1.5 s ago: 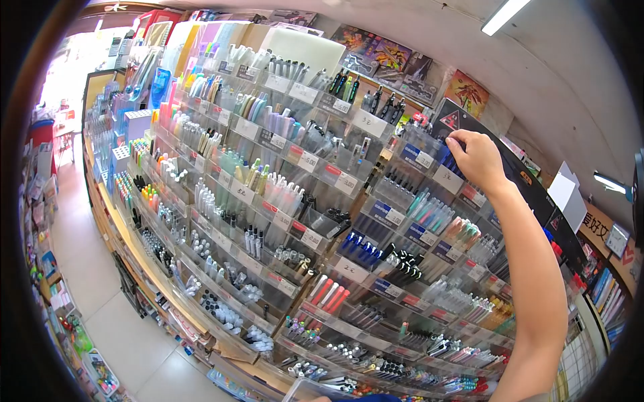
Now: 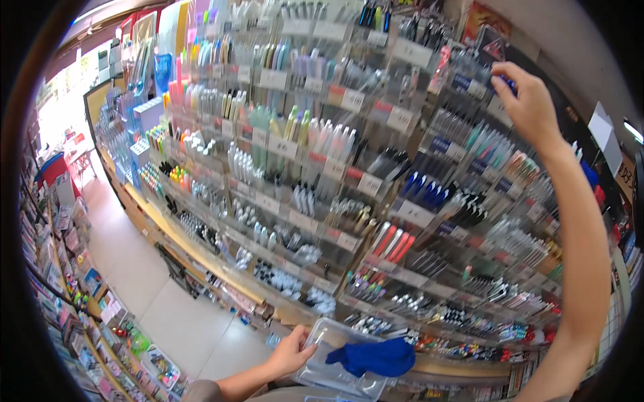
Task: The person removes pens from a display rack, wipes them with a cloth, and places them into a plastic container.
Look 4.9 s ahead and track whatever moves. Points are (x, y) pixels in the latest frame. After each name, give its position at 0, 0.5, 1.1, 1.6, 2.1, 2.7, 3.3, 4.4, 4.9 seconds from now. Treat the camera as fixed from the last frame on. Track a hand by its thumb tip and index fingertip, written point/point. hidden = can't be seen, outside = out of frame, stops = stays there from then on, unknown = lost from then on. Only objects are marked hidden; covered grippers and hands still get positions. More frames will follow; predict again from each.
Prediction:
bunch of clear gray-black pens: (470, 65) (470, 65) (466, 63) (470, 65) (488, 40) (377, 317) (341, 334) (340, 344) (332, 331)
blue cloth: (375, 358) (375, 358) (375, 358) (375, 358) (375, 358) (375, 358) (373, 352) (331, 337) (362, 341)
clear plastic container: (344, 362) (341, 356) (329, 336) (332, 334) (332, 334) (337, 359) stops
left hand: (317, 346)/(309, 339) (318, 347)/(310, 343) (309, 341)/(300, 336) (307, 338)/(299, 334) (309, 339)/(301, 336) (321, 335)/(337, 312) (338, 358)/(339, 362) (345, 363)/(342, 369) (330, 354)/(329, 363)
right hand: (499, 78)/(499, 72) (505, 65)/(503, 59) (455, 40)/(465, 46) (475, 61)/(470, 55) (510, 26)/(507, 23) (416, 297)/(411, 284) (396, 349)/(403, 338) (351, 325)/(350, 319) (388, 299)/(388, 299)

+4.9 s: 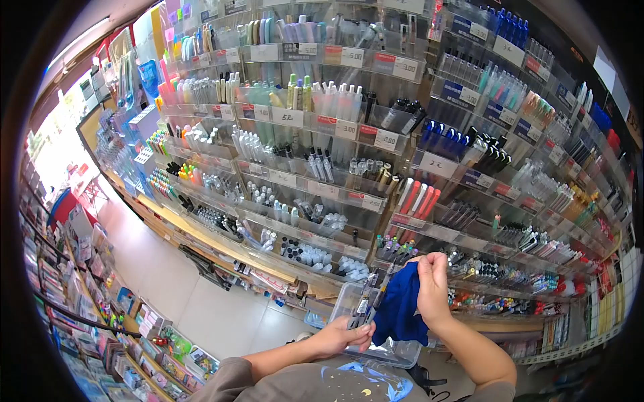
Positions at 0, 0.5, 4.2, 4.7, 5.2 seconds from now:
blue cloth: (401, 307) (392, 317) hidden (364, 288) (373, 295)
right hand: (422, 259)/(422, 259) (400, 290)/(394, 294) unknown

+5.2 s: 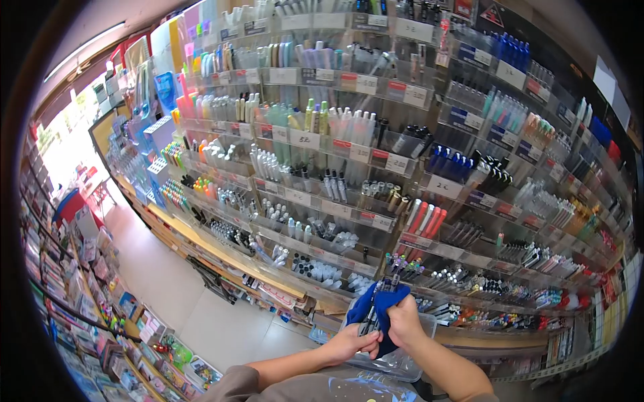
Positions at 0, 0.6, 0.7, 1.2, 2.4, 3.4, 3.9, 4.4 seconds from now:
bunch of clear gray-black pens: (374, 309) (380, 308) (374, 307) (318, 297) (328, 297) (310, 275) (388, 337) (386, 350)
blue cloth: (380, 310) (379, 323) (375, 327) (364, 329) (356, 323) (359, 327) (509, 296) (459, 298)
left hand: (378, 332)/(380, 340) (361, 340)/(366, 335) (346, 318)/(350, 321) (308, 269)/(319, 277) (318, 271)/(333, 274) (293, 246)/(306, 245) (389, 346)/(390, 337) (381, 354)/(387, 334)
right hand: (377, 299)/(377, 295) (374, 317)/(371, 313) (371, 322)/(367, 316) (351, 339)/(343, 334) (343, 312)/(334, 321) (345, 333)/(338, 334) (583, 276)/(570, 252) (497, 263)/(458, 267)

